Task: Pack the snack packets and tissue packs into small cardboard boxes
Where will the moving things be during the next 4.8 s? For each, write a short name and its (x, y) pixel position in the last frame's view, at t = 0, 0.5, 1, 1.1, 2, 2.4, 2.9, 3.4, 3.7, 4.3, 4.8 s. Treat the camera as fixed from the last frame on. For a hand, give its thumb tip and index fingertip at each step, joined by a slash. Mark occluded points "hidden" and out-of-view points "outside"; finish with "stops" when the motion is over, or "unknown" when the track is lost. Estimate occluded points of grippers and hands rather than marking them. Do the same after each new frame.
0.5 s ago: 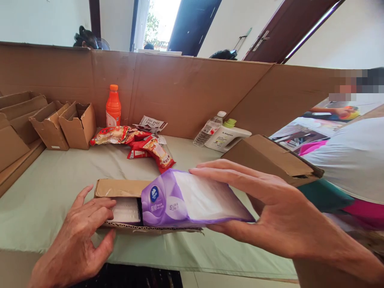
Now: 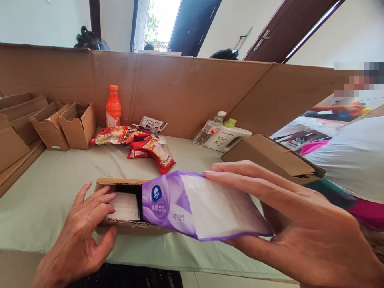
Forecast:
purple tissue pack: (194, 204) (196, 207) (178, 198) (175, 200) (172, 193) (178, 194) (182, 194) (154, 214) (155, 212) stops
small taped cardboard box: (139, 218) (140, 219) (145, 224) (145, 224) (148, 220) (149, 220) (148, 220) (147, 212) (148, 212) (149, 210) (149, 217)
left hand: (108, 223)/(117, 215) (108, 225)/(118, 213) (109, 227)/(118, 215) (109, 228)/(118, 215) (110, 224)/(118, 213) (109, 227)/(118, 215) (108, 226)/(118, 214) (109, 227)/(119, 216) (108, 226)/(119, 213) (106, 220)/(115, 205) (96, 244)/(112, 243)

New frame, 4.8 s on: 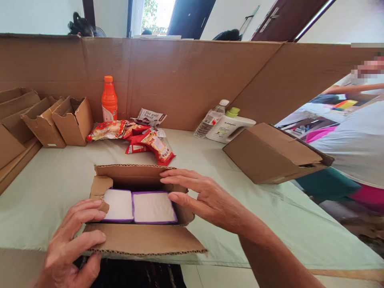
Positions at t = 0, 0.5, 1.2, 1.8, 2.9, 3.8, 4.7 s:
purple tissue pack: (154, 207) (154, 207) (147, 204) stops
left hand: (90, 243)/(106, 242) (90, 241)/(106, 239) (93, 241)/(108, 237) (96, 240)/(108, 238) (99, 235)/(110, 231) (99, 234)/(110, 230) (103, 235)/(112, 228)
right hand: (168, 192)/(158, 183) (156, 192)/(153, 187) (152, 206)/(155, 201) (153, 206)/(151, 199) (155, 200)/(147, 194) (162, 207)/(155, 201) (163, 199)/(156, 195)

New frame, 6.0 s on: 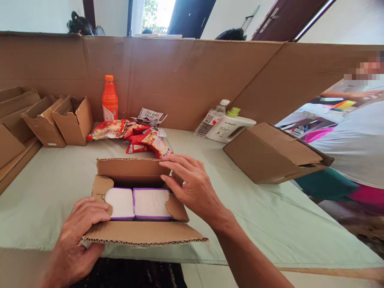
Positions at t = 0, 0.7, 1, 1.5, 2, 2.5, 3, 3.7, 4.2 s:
small taped cardboard box: (142, 208) (140, 207) (139, 207) (139, 206) (140, 204) (142, 199) (144, 203) (130, 198) (200, 218)
left hand: (99, 229)/(112, 220) (100, 210)/(95, 190) (101, 208)/(96, 188) (102, 206)/(106, 186) (105, 200)/(111, 184) (115, 180)/(119, 162) (112, 191)/(120, 193) (92, 216)/(99, 190) (162, 217)/(178, 199)
right hand: (166, 173)/(159, 165) (170, 181)/(159, 177) (173, 184)/(158, 186) (174, 186)/(163, 184) (181, 191)/(180, 178) (184, 195)/(172, 187) (189, 197)/(178, 180) (165, 227)/(160, 183) (245, 263)/(241, 212)

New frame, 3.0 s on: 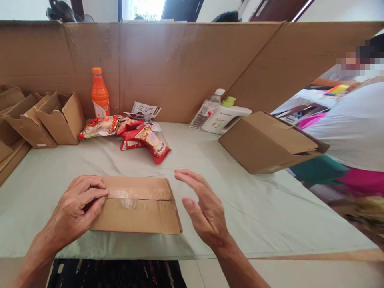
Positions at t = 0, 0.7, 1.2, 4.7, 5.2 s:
small taped cardboard box: (134, 205) (123, 202) (209, 221) (336, 205) (336, 205)
small open cardboard box: (62, 118) (62, 118) (62, 118) (67, 118) (70, 177)
left hand: (99, 196)/(108, 196) (81, 222)/(86, 195) (154, 218)/(169, 198) (77, 124)/(72, 120) (54, 191)/(60, 185)
right hand: (180, 196)/(169, 179) (157, 227)/(152, 182) (237, 258)/(233, 206) unknown

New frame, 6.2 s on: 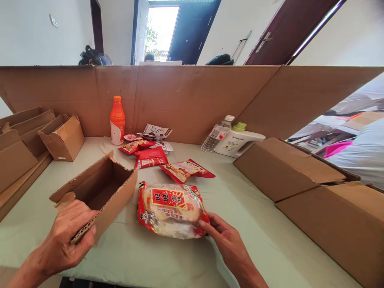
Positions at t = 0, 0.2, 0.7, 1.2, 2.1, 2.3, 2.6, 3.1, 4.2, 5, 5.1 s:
small open cardboard box: (97, 196) (118, 205) (121, 203) (120, 205) (120, 210) (123, 212) (121, 212) (122, 210) (125, 215) (123, 208) (123, 208)
large red rice cracker bag: (172, 210) (196, 221) (213, 227) (211, 225) (236, 204) (278, 199) (268, 193) (274, 177) (248, 172) (242, 178) (241, 178)
left hand: (92, 221)/(100, 223) (106, 235)/(123, 235) (106, 231)/(119, 229) (96, 227)/(106, 224) (96, 241)/(102, 236) (99, 241)/(105, 236) (99, 240)/(108, 238) (99, 239)/(109, 235) (100, 245)/(111, 243) (100, 239)/(110, 233) (100, 239)/(110, 233)
right hand: (198, 218)/(193, 213) (228, 232)/(222, 227) (243, 262)/(250, 239) (230, 260)/(218, 235) (262, 223)/(261, 230) (273, 217)/(278, 216) (249, 203)/(248, 199) (239, 196)/(239, 187) (235, 196)/(227, 195) (218, 195)/(223, 191) (219, 195)/(223, 188)

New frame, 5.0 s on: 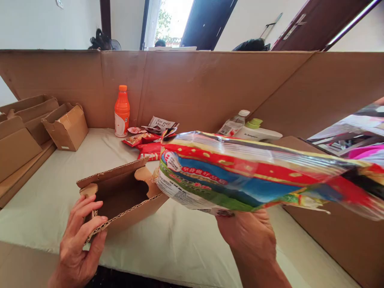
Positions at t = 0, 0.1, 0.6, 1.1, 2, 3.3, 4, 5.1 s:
small open cardboard box: (122, 198) (122, 198) (127, 204) (130, 214) (150, 204) (158, 201) (150, 206) (148, 207)
large red rice cracker bag: (252, 174) (251, 174) (203, 142) (128, 172) (169, 166) (204, 166) (151, 188) (141, 211)
left hand: (97, 226)/(108, 221) (97, 226)/(107, 221) (98, 228)/(115, 226) (104, 231)/(117, 232) (116, 237)/(125, 224) (124, 205)/(125, 213) (115, 207)/(122, 210) (104, 220)/(110, 225)
right hand: (223, 191)/(228, 187) (223, 191)/(228, 184) (215, 158)/(214, 164) (163, 167)/(165, 178) (215, 165)/(201, 171) (266, 165)/(247, 169) (171, 174)/(168, 184) (167, 202)/(161, 203)

